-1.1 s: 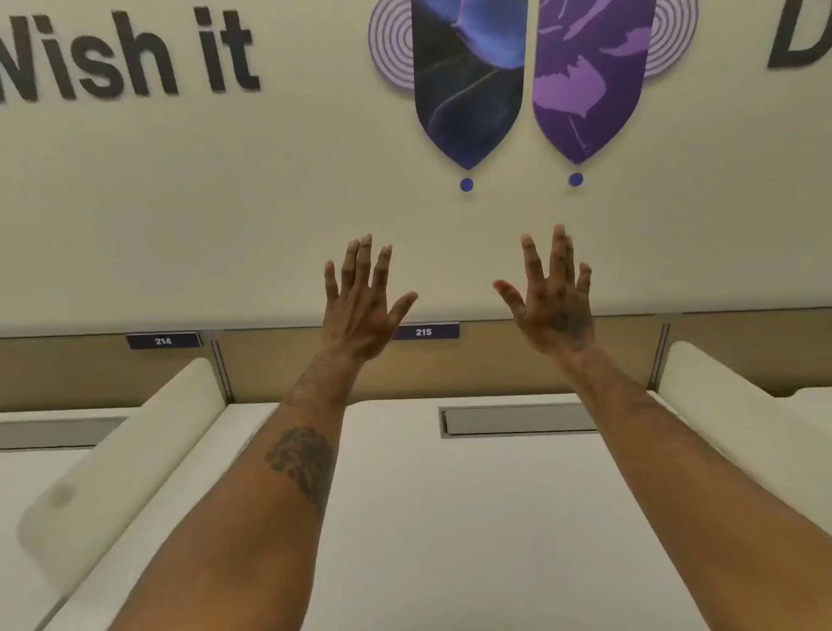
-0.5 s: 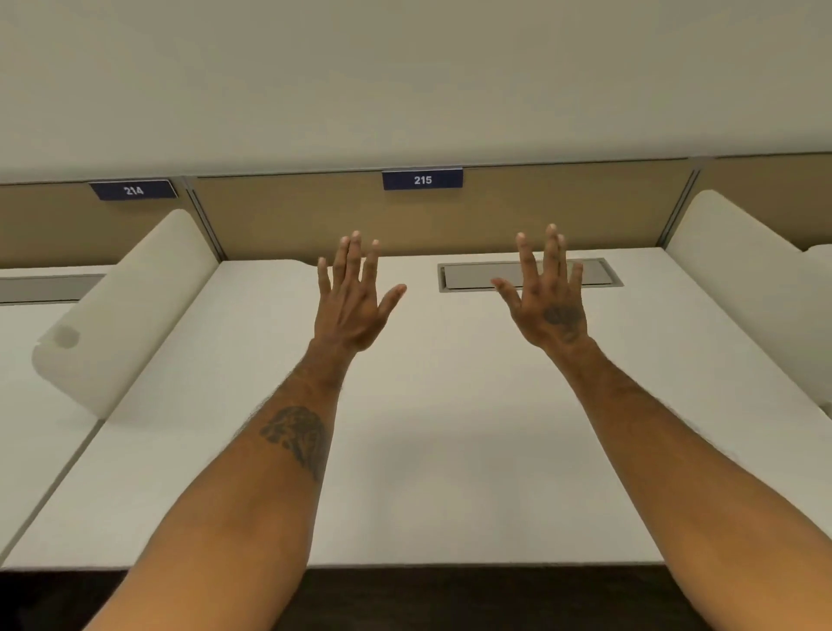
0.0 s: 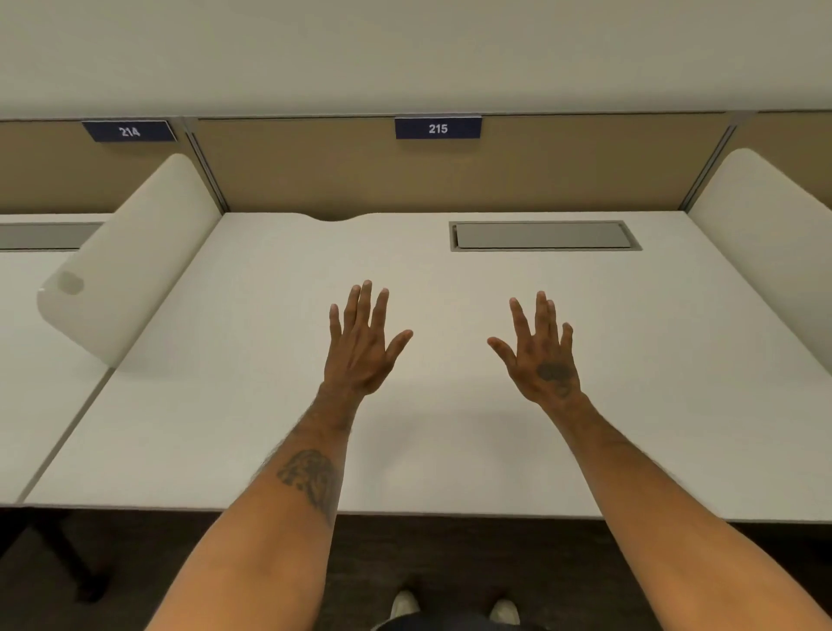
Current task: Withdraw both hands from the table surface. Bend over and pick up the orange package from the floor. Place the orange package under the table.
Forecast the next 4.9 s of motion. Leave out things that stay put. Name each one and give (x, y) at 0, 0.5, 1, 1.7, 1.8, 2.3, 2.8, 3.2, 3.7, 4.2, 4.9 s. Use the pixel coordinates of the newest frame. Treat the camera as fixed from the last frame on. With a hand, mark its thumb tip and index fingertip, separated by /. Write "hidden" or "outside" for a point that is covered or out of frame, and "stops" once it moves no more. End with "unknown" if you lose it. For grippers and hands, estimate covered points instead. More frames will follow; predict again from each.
left hand: (405, 333)/(381, 292) (396, 354)/(373, 312) (381, 422)/(349, 372) outside outside outside outside outside outside outside outside
right hand: (496, 341)/(518, 306) (483, 357)/(509, 321) (475, 414)/(496, 363) outside/(394, 542) outside/(361, 583) outside outside outside outside outside outside

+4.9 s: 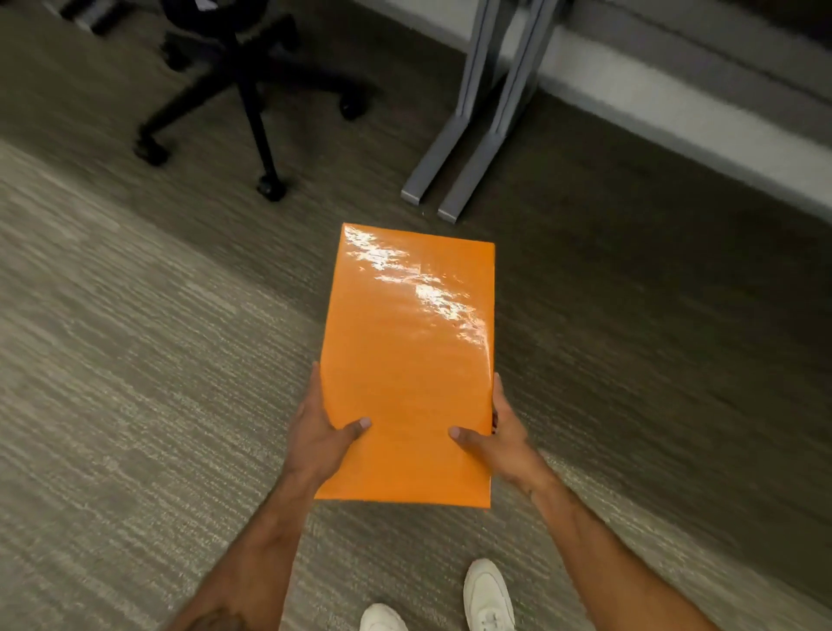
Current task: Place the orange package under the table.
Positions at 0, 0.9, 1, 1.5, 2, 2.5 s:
orange package: (411, 362) (473, 271) (474, 269) (488, 268) (500, 257) (499, 260)
left hand: (372, 417)/(314, 361) (438, 242)/(413, 207) (439, 241)/(422, 205) (448, 255)/(441, 218) (461, 251)/(462, 220) (453, 268)/(452, 256)
right hand: (446, 429)/(490, 370) (509, 268)/(543, 251) (508, 269)/(550, 247) (506, 287)/(539, 265) (519, 281)/(543, 260) (504, 302)/(517, 302)

